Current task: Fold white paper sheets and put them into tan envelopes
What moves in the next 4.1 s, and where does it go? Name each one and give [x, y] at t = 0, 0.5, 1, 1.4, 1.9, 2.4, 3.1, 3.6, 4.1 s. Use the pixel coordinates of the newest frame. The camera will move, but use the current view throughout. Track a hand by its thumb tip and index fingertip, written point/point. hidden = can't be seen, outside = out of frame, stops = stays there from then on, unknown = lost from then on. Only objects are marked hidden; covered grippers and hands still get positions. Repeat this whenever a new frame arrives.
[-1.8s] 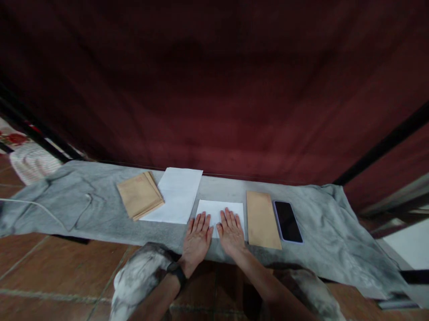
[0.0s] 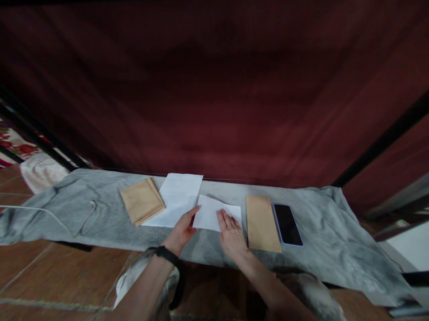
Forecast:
folded white paper sheet: [217, 216] [227, 213] [219, 223] stops
left hand: [199, 206]/[203, 209] [217, 224]/[217, 216] [204, 220]/[204, 203] [202, 222]/[202, 203] [223, 224]/[222, 213] [224, 224]/[223, 213] [222, 240]/[225, 223] [220, 227]/[221, 214] [211, 225]/[208, 212]

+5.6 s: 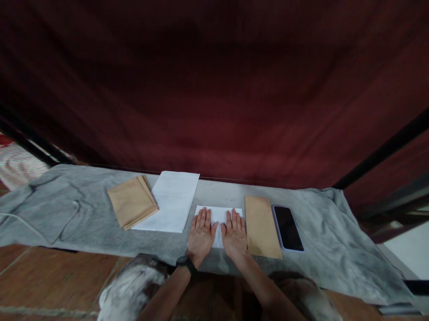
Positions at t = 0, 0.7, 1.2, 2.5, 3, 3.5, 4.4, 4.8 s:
folded white paper sheet: [217, 227] [217, 227] [217, 227] [217, 227] [216, 226] [220, 219] stops
left hand: [215, 225]/[211, 211] [220, 223]/[223, 211] [210, 230]/[206, 215] [208, 233]/[201, 219] [198, 225]/[197, 220] [203, 216]/[202, 216] unknown
right hand: [223, 225]/[228, 213] [225, 224]/[227, 212] [225, 224]/[230, 211] [217, 235]/[223, 220] [217, 235]/[223, 221] [214, 240]/[218, 221] [239, 224]/[243, 210] [237, 232]/[238, 220]

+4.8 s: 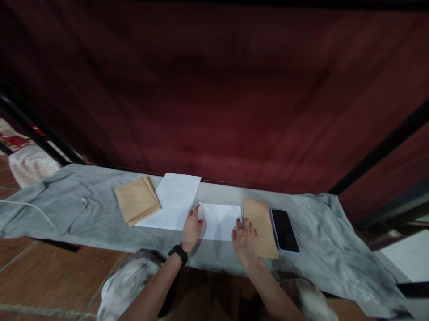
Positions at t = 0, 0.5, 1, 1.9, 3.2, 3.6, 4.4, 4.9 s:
left hand: [199, 221]/[199, 207] [217, 224]/[218, 212] [227, 218]/[227, 210] [214, 228]/[212, 214] [213, 241]/[216, 230] [220, 227]/[222, 217] [228, 234]/[235, 223] [215, 225]/[212, 212]
right hand: [235, 231]/[237, 221] [223, 227]/[225, 215] [228, 227]/[228, 215] [224, 221]/[229, 210] [217, 246]/[217, 231] [213, 251]/[216, 235] unknown

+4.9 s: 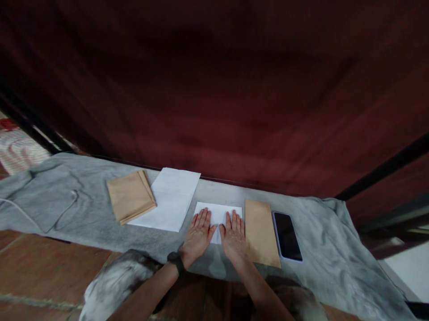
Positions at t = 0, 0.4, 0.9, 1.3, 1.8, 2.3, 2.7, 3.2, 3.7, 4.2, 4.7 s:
folded white paper sheet: [217, 223] [217, 223] [216, 223] [217, 224] [217, 224] [217, 217] [232, 209] [215, 220] stops
left hand: [214, 228]/[211, 213] [228, 218]/[231, 209] [213, 224]/[211, 209] [204, 229]/[200, 214] [201, 219]/[200, 212] [197, 207]/[199, 208] [222, 224]/[221, 221] unknown
right hand: [222, 226]/[228, 214] [226, 228]/[229, 215] [224, 224]/[232, 212] [219, 228]/[224, 214] [218, 231]/[221, 217] [223, 232]/[218, 213] [238, 215]/[231, 211] [239, 221]/[241, 210] [234, 227]/[234, 213] [222, 232]/[223, 218] [224, 228]/[225, 216]

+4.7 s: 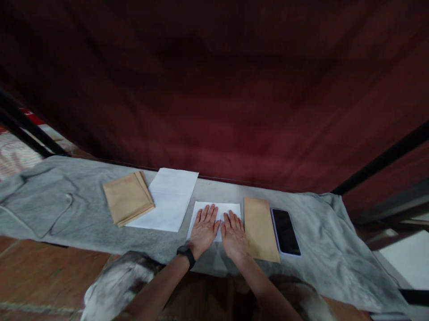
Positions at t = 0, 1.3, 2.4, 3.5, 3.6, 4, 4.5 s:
left hand: [218, 223]/[218, 209] [213, 224]/[213, 211] [211, 241]/[210, 223] [219, 238]/[220, 219] [218, 233]/[219, 218] [212, 226]/[213, 210] [214, 220]/[213, 207]
right hand: [223, 226]/[224, 215] [221, 220]/[224, 207] [216, 228]/[218, 215] [225, 211]/[224, 204] [221, 215]/[220, 207] [221, 221]/[224, 208] [223, 220]/[228, 208]

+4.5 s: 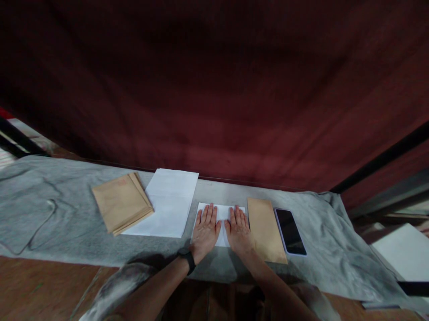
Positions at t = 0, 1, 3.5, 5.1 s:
left hand: [219, 222]/[216, 208] [220, 221]/[216, 207] [210, 222]/[207, 223] [204, 236]/[203, 222]
right hand: [228, 222]/[232, 209] [227, 224]/[232, 211] [211, 248]/[218, 223] [239, 236]/[223, 229]

